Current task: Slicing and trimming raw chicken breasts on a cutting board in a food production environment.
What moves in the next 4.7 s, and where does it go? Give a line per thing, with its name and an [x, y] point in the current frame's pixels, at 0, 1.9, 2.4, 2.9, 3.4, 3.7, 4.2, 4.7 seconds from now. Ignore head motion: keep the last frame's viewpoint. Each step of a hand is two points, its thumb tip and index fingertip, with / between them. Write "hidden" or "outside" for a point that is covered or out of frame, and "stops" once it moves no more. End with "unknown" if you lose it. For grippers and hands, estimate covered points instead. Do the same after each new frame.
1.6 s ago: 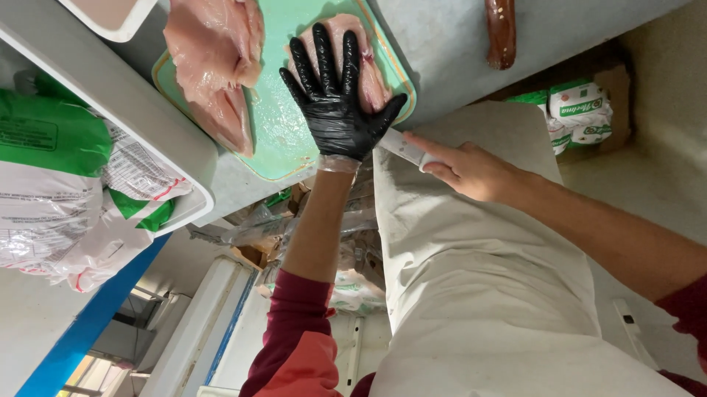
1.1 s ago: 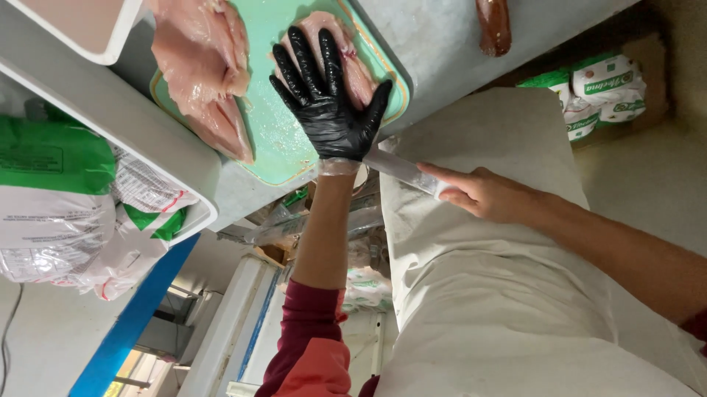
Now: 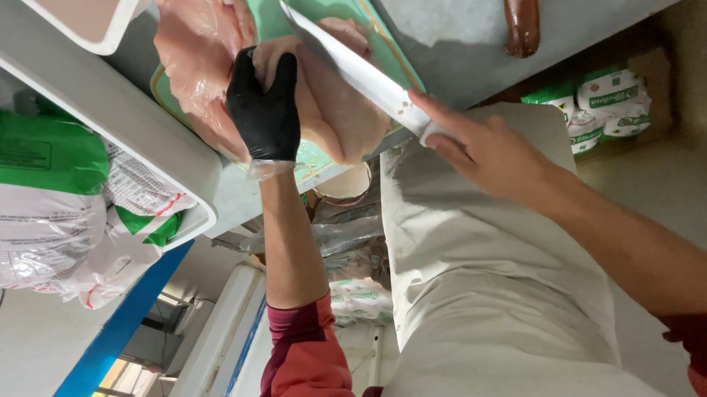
white-handled knife: [370, 83] [398, 184] [469, 120] [441, 117] [393, 97] [367, 86] [358, 100] [395, 143]
raw chicken breast: [351, 94] [351, 94] [360, 117] [338, 61] [342, 43] stops
thin chicken slice: [289, 77] [157, 74] [209, 52] stops
left hand: [285, 58]/[278, 62] [201, 103]/[129, 73] [364, 80]/[357, 68] [323, 161]/[309, 149] [349, 88]/[289, 61] [353, 94]/[294, 69] [353, 99]/[294, 72] [358, 96]/[282, 75]
right hand: [434, 140]/[415, 90] [452, 228]/[435, 190] [500, 187]/[502, 143] [497, 192]/[495, 182] [453, 149]/[480, 152] [424, 141]/[447, 139] [402, 150]/[426, 151] [442, 191]/[467, 191]

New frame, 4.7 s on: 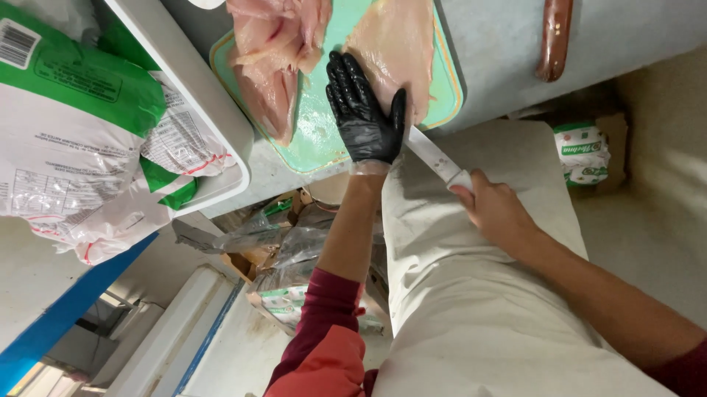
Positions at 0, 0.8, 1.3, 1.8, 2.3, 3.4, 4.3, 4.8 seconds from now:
white-handled knife: [418, 141] [401, 116] [429, 177] [579, 119] [570, 136] [531, 136] [551, 116] [529, 133]
raw chicken breast: [395, 50] [395, 50] [395, 50] [426, 47] [326, 43] hidden hidden hidden
pile of raw chicken fillets: [278, 31] [278, 31] [278, 31] [278, 31] outside hidden hidden hidden
thick raw chicken breast: [271, 101] [271, 101] [271, 101] [271, 101] [271, 101] [271, 101] [271, 41] [268, 55]
small chicken slice: hidden [341, 59] [281, 46] [285, 18] hidden hidden hidden hidden
left hand: [406, 88]/[345, 57] [342, 71]/[329, 67] [302, 77]/[300, 76] [422, 39]/[403, 20] outside [369, 42]/outside [318, 47]/[253, 19] [303, 62]/[269, 46]
right hand: [455, 189]/[476, 192] [444, 170]/[438, 131] [474, 222]/[463, 178] [639, 194]/[633, 128] [634, 196]/[622, 136] [590, 191]/[578, 135] [600, 174]/[597, 115] [591, 193]/[585, 130]

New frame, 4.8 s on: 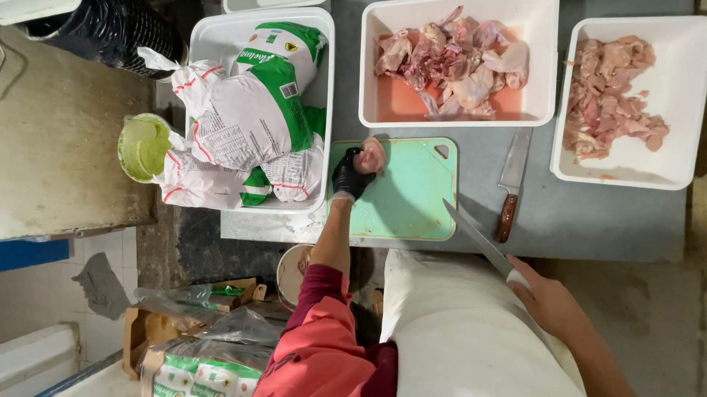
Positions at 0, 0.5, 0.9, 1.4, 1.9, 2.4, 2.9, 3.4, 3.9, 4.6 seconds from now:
white-handled knife: [486, 245] [478, 235] [479, 234] [484, 233] [436, 229] [425, 230] [411, 197] [394, 201] [375, 189] [377, 207]
thick raw chicken breast: [370, 157] [428, 174] [420, 174] [389, 187] [404, 174] [407, 170] [417, 165] [407, 168] stops
raw chicken tenderloin: hidden hidden hidden hidden hidden [384, 151] [384, 157] [376, 162] [369, 162] [323, 176]
left hand: [379, 170]/[366, 156] [407, 169]/[407, 149] [397, 193]/[406, 182] [372, 203]/[364, 201] [389, 163]/[377, 165] [390, 155]/[383, 154] [387, 157]/[385, 157] [380, 159]/[378, 158] [372, 159]/[373, 159] [322, 168]/[312, 160]
right hand: [512, 282]/[511, 255] [502, 267]/[503, 240] [506, 265]/[502, 236] [511, 266]/[504, 245] [454, 264]/[456, 244] [444, 263]/[445, 246] [426, 232]/[424, 209] [413, 234]/[408, 212] [393, 226]/[389, 200] [404, 247]/[394, 221]

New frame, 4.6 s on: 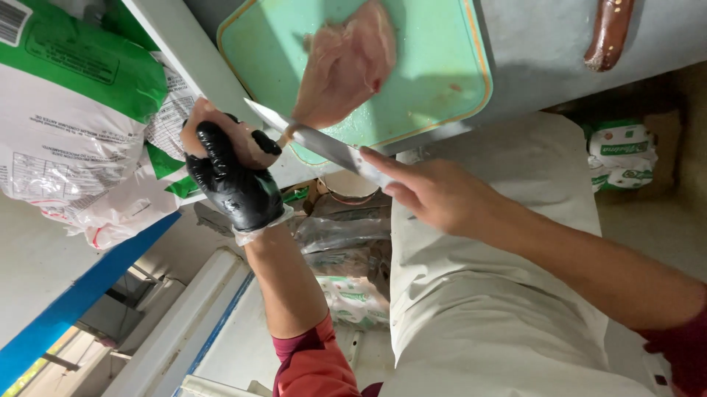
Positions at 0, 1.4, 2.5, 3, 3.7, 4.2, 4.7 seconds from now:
white-handled knife: [329, 148] [473, 64] [582, 113] [575, 85] [559, 18] [467, 60] [517, 116]
raw chicken tenderloin: [226, 135] [428, 43] [432, 51] outside [433, 49] [428, 56] [398, 62]
left hand: [209, 132]/[193, 118] [458, 44]/[394, 14] [415, 53]/[384, 15] outside [411, 56]/[393, 18] [416, 49]/[385, 24] [390, 51]/[362, 36]
right hand: [402, 194]/[370, 156] [523, 126]/[510, 74] [640, 173]/[633, 101] outside [646, 171]/[628, 42] [540, 123]/[502, 79] [569, 191]/[565, 141]

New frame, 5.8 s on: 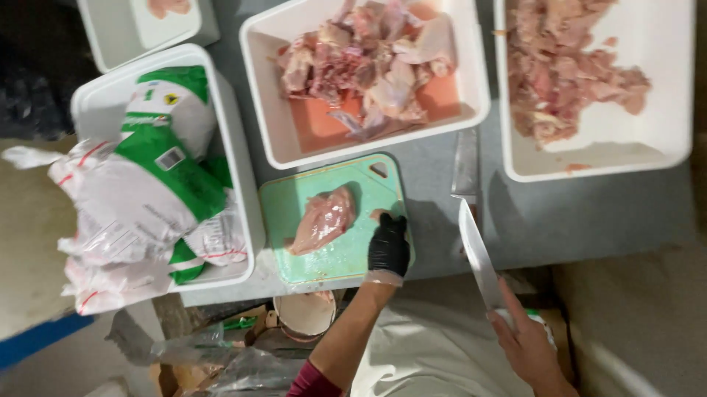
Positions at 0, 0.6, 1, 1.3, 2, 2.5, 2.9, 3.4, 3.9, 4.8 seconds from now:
white-handled knife: [482, 268] [504, 279] [503, 280] [480, 283] [456, 262] [445, 308] [407, 236] [385, 261] [371, 253] [459, 285]
thick raw chicken breast: [323, 219] [323, 219] [323, 219] [339, 214] [378, 228] [385, 231] [367, 189] [373, 194] [367, 198] [371, 185]
small chicken trimming: [380, 215] [366, 174] [542, 111] hidden hidden hidden hidden hidden hidden hidden
left hand: [396, 232]/[400, 219] [373, 192]/[375, 189] [491, 149]/[527, 128] [361, 184]/[355, 168] [358, 249]/[330, 224] [358, 256]/[352, 229] [365, 231]/[359, 227] [366, 238]/[361, 235] [361, 240]/[353, 236] [400, 188]/[380, 170]
right hand: [493, 317]/[502, 281] [515, 327]/[522, 290] [514, 329]/[520, 292] [499, 329]/[498, 291] [468, 318]/[471, 292] [467, 351]/[466, 339] [422, 284]/[435, 266] [419, 305]/[413, 276] [403, 293]/[388, 269] [478, 334]/[478, 340]

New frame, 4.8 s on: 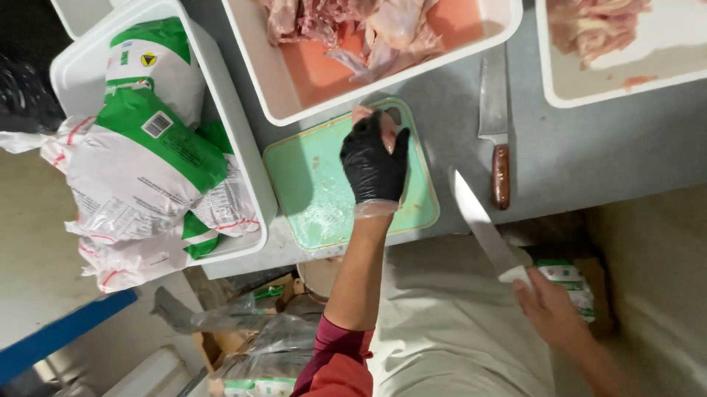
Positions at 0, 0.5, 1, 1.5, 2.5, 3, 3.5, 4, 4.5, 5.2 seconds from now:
white-handled knife: [488, 235] [482, 204] [462, 194] [444, 207] [420, 230] [422, 292] [403, 208] [410, 288] [467, 210] [445, 205]
thick raw chicken breast: [381, 130] [421, 177] [418, 182] stops
thin chicken slice: hidden hidden hidden hidden hidden [392, 162] [339, 186] [315, 192] [314, 159] [314, 159]
left hand: [415, 131]/[390, 112] [420, 198]/[420, 170] [429, 201]/[430, 166] [424, 206]/[431, 170] [428, 212]/[430, 171] [382, 171]/[386, 159] [330, 187]/[329, 175] [306, 199]/[312, 205] [424, 202]/[429, 172] [421, 205]/[426, 171]
right hand: [512, 285]/[512, 291] [512, 258]/[512, 220] [492, 238]/[484, 208] [475, 245]/[465, 216] [457, 268]/[445, 240] [473, 322]/[451, 296] [440, 246]/[427, 218] [451, 314]/[430, 285] [495, 264]/[494, 230] [474, 247]/[465, 218]

